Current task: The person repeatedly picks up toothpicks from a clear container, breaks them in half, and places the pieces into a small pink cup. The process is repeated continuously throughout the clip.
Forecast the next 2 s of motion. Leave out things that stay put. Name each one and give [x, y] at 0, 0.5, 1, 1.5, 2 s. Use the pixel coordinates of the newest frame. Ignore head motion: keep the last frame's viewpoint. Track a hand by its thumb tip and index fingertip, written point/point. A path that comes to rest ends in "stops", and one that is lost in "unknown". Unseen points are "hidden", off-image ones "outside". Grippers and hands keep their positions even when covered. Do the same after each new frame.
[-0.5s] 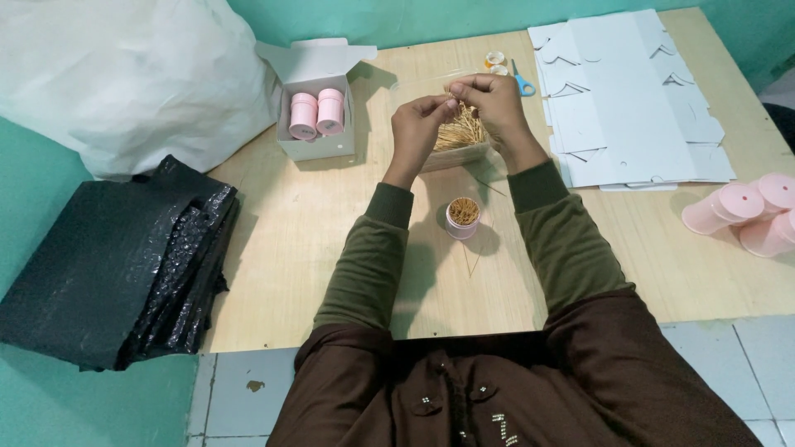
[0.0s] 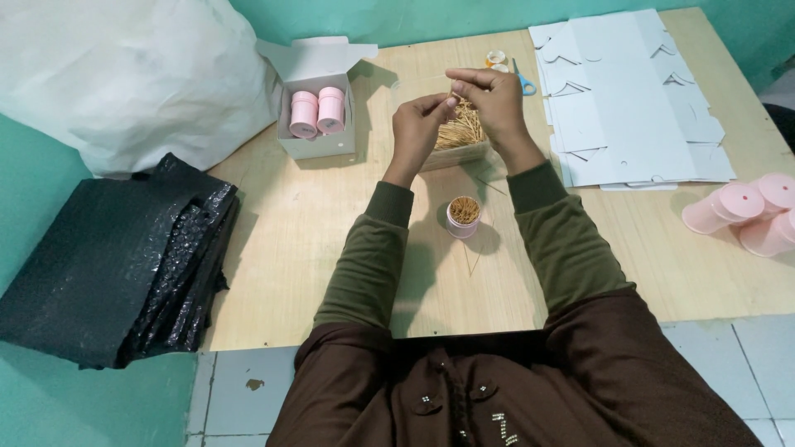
small bunch of toothpicks: [453, 97] [471, 168] [458, 203] [456, 209] [452, 163]
left hand: [455, 99]/[458, 100] [478, 181]/[475, 165] [453, 204]/[460, 188] [448, 207]/[457, 180] [432, 170]/[439, 148]
right hand: [451, 85]/[448, 71] [466, 161]/[468, 144] [462, 205]/[464, 195] [458, 214]/[466, 215] [473, 165]/[478, 156]

